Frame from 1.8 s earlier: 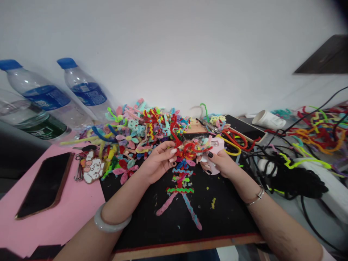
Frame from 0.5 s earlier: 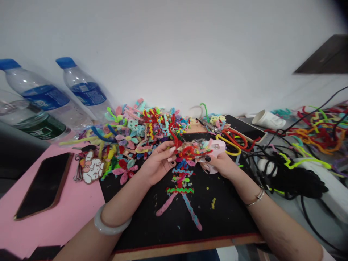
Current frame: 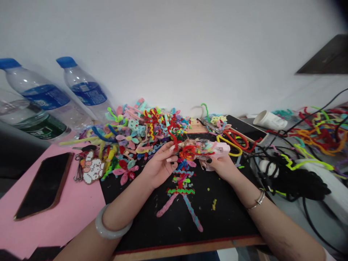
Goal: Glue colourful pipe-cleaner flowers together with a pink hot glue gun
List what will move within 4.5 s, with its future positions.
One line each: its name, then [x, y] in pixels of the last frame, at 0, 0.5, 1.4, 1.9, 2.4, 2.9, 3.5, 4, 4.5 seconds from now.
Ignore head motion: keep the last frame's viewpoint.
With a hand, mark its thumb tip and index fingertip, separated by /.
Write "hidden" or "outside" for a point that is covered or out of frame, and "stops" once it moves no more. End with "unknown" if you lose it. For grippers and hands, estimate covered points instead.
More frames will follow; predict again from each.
right hand: [204, 159]/[197, 154] [200, 163]/[191, 152] [202, 156]/[196, 150] [200, 164]/[191, 155] [200, 161]/[193, 153] [202, 158]/[199, 158] [202, 155]/[201, 159] stops

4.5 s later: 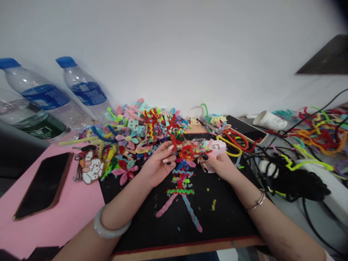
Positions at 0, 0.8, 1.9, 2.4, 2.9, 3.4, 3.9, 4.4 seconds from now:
right hand: [202, 155]/[201, 161] [202, 154]/[203, 159] [203, 158]/[202, 163] [202, 159]/[201, 162] [198, 162]/[202, 164] [200, 161]/[198, 159] [205, 155]/[203, 157] [205, 154]/[205, 160]

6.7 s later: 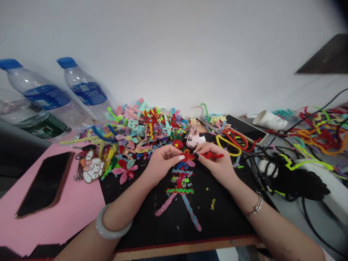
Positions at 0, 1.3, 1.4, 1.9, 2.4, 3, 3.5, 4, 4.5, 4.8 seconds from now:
coiled red pipe cleaner: [200, 155] [190, 157] [190, 157] [189, 157] [188, 157] [187, 156] [190, 152] stops
left hand: [185, 157]/[180, 155] [180, 151]/[177, 149] [181, 151]/[177, 149] [180, 151]/[177, 148] [180, 150]/[176, 148] [181, 151]/[177, 149] [181, 151]/[179, 147] [184, 154]/[178, 149] [185, 156]/[180, 147] [185, 156]/[178, 146]
right hand: [197, 155]/[199, 157] [190, 161]/[189, 163] [190, 161]/[188, 163] [191, 161]/[187, 161] [191, 160]/[187, 160] unknown

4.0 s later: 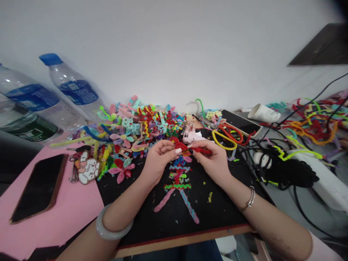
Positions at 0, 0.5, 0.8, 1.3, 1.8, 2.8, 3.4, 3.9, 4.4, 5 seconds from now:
coiled red pipe cleaner: [187, 148] [187, 149] [187, 149] [187, 149] [184, 150] [183, 151] [184, 151] [184, 154] [187, 153] [177, 139]
left hand: [180, 150]/[174, 146] [181, 152]/[176, 143] [181, 152]/[174, 142] [181, 155]/[175, 144] [180, 153]/[175, 144] [181, 153]/[178, 146] [182, 154]/[179, 148] [185, 159]/[181, 150] [185, 159]/[183, 152] [175, 149]/[171, 142]
right hand: [194, 151]/[191, 148] [194, 151]/[191, 148] [193, 152]/[191, 150] [193, 150]/[191, 147] [191, 151]/[188, 154] [192, 152]/[190, 152] [192, 152]/[190, 151] [192, 153]/[190, 154] [197, 147]/[194, 145] [199, 143]/[198, 133]

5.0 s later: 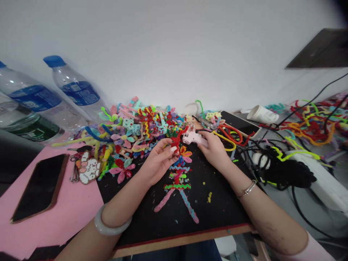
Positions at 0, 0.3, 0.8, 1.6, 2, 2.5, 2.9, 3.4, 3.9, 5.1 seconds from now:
pink hot glue gun: [193, 137] [210, 123] [214, 133] [214, 134] [213, 134] [204, 142] stops
coiled red pipe cleaner: [177, 140] [174, 138] [172, 137] [172, 136] [172, 139] [170, 139] stops
left hand: [175, 149]/[172, 142] [172, 146]/[168, 139] [171, 145]/[167, 140] stops
right hand: [198, 143]/[197, 134] [207, 133]/[205, 136] [205, 135]/[204, 136] [206, 135]/[203, 138] [205, 137]/[202, 141] [198, 147]/[198, 151] [197, 148]/[198, 153] [201, 146]/[198, 151] [199, 147]/[199, 153] [198, 147]/[198, 155]

